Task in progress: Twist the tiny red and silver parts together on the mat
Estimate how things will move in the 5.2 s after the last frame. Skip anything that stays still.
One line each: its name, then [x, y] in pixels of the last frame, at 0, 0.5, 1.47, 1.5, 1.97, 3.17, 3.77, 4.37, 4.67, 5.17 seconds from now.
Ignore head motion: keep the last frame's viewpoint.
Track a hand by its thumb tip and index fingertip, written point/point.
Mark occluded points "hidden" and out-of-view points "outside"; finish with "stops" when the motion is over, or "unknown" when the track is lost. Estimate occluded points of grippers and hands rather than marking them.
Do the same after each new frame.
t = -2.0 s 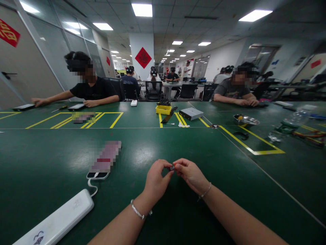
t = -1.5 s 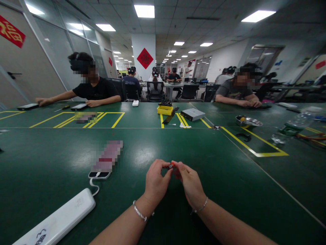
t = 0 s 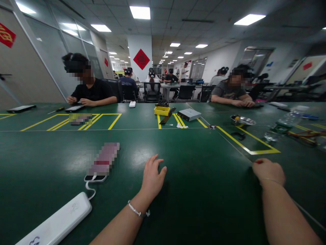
tiny red part: [259, 162] [264, 169] [264, 169] [264, 169] [264, 169] hidden [176, 161] [176, 165] [172, 165] [170, 164]
tiny silver part: [228, 167] [266, 171] hidden hidden hidden [162, 164] [164, 165] [165, 166] [166, 166] [168, 167]
left hand: [164, 168]/[163, 162] [164, 169]/[164, 163] [165, 171]/[166, 164] [164, 170]/[165, 164] [163, 169]/[166, 166] [161, 161]/[163, 162] [166, 167]/[164, 161] [167, 168]/[164, 163] [168, 167]/[167, 166] [168, 169]/[171, 165]
right hand: [254, 164]/[254, 162] [230, 154]/[231, 151] [264, 170]/[263, 170] [264, 170]/[262, 170] unknown

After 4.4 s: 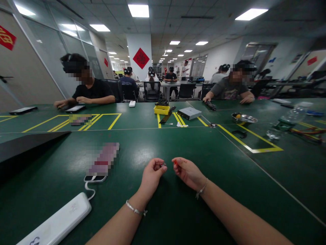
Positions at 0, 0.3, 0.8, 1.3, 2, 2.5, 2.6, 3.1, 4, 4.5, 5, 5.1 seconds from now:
tiny red part: [175, 164] [171, 164] [168, 163] [168, 163] [166, 162] [168, 164] [177, 156] [207, 159] [265, 165] stops
tiny silver part: [165, 165] [166, 165] [168, 167] [167, 166] [165, 165] [167, 167] [177, 159] [208, 162] [271, 170] hidden hidden hidden
left hand: [167, 167]/[164, 163] [168, 166]/[167, 165] [168, 169]/[170, 164] [168, 168]/[169, 164] [165, 168]/[166, 164] [169, 170]/[165, 167] [169, 171]/[166, 163] [166, 169]/[167, 165] [167, 174]/[168, 162] [168, 175]/[171, 166] stops
right hand: [176, 159]/[174, 161] [173, 164]/[172, 161] [171, 165]/[170, 161] [172, 163]/[168, 161] [172, 164]/[165, 160] [171, 166]/[168, 161] [181, 155]/[178, 153] [263, 164]/[260, 163] [173, 169]/[170, 159] [258, 162]/[262, 161] [254, 159]/[251, 159] [253, 158]/[250, 158]

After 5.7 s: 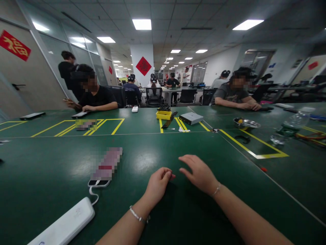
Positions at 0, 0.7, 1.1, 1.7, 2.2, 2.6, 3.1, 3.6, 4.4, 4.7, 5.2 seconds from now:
tiny red part: [264, 169] [257, 162] [192, 156] [178, 168] [176, 168] [177, 170] [172, 172] [170, 170] hidden hidden [277, 172]
tiny silver part: hidden hidden [169, 171] [166, 172] [168, 172] [168, 171] [170, 174] [169, 173] hidden hidden [281, 178]
left hand: [170, 172]/[172, 173] [167, 169]/[170, 170] [172, 174]/[170, 171] [170, 172]/[170, 171] [167, 169]/[170, 172] [170, 174]/[169, 170] [170, 176]/[171, 174] [169, 175]/[168, 174] [163, 174]/[166, 172] [162, 175]/[165, 173] [166, 177]/[166, 165]
right hand: [186, 168]/[182, 158] [252, 165]/[249, 165] [194, 156]/[191, 155] [179, 166]/[179, 166] [177, 167]/[175, 166] [179, 164]/[175, 171] [173, 170]/[173, 171] [175, 169]/[169, 171] [270, 169]/[271, 171] unknown

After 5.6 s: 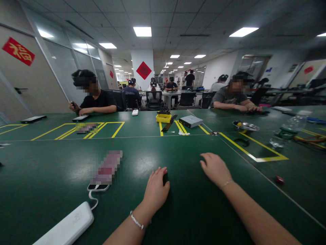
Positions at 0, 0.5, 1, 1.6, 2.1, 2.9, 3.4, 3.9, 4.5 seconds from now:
tiny silver part: [280, 182] hidden hidden hidden [167, 174] [168, 177] [168, 178] [170, 179] [169, 176]
left hand: [166, 183]/[167, 168] [166, 182]/[168, 170] [166, 182]/[169, 172] [171, 182]/[173, 178] [168, 176]/[169, 174] [169, 178]/[170, 177] stops
right hand: [202, 162]/[201, 157] [267, 177]/[272, 176] [266, 170]/[265, 174] [180, 172]/[178, 168] unknown

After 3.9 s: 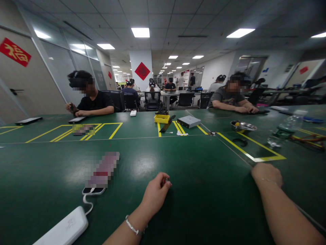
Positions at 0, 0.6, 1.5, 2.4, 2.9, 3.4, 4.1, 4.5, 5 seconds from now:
left hand: [169, 182]/[170, 180] [168, 181]/[169, 179] [168, 178]/[170, 180] [166, 175]/[168, 176] [164, 173]/[166, 174] [167, 175]/[169, 178] [168, 175]/[170, 179] [171, 177]/[171, 182] [166, 180]/[167, 176]
right hand: [257, 168]/[255, 168] [167, 172]/[168, 172] [168, 177]/[165, 176] [166, 185]/[159, 170] [165, 183]/[160, 170] [167, 179]/[169, 180] [168, 182]/[167, 177] [168, 182]/[168, 181] [247, 160]/[253, 166]

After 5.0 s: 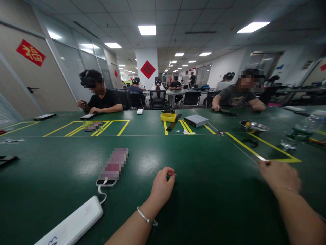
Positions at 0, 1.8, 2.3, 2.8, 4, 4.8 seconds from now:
tiny red part: hidden hidden hidden [298, 182] hidden [184, 170]
right hand: [257, 161]/[263, 167] [283, 181]/[294, 180] unknown

